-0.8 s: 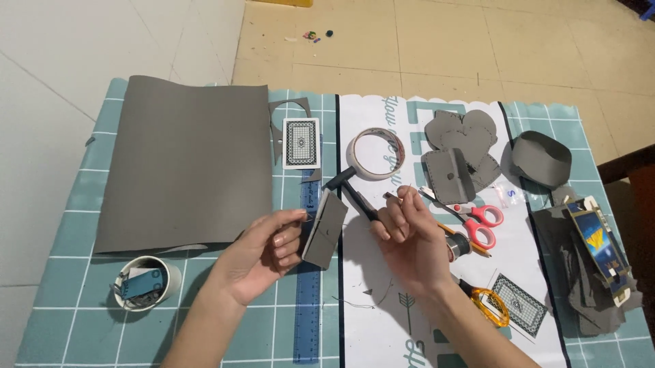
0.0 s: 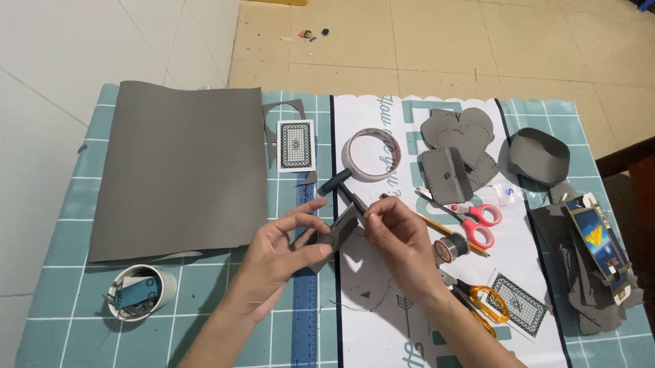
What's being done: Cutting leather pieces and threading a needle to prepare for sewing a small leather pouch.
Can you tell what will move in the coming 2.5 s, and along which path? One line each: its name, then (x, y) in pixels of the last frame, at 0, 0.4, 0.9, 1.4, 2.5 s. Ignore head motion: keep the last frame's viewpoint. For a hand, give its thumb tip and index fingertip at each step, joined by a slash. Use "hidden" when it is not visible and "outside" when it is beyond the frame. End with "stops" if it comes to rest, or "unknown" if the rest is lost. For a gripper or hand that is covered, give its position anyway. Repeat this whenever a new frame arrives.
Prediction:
left hand: (329, 249)/(323, 234) (332, 246)/(335, 234) (332, 244)/(333, 234) (333, 245)/(337, 235) (324, 229)/(326, 221)
right hand: (373, 219)/(367, 219) (344, 243)/(344, 233) (341, 241)/(343, 239) (342, 239)/(340, 234) (340, 238)/(338, 233)

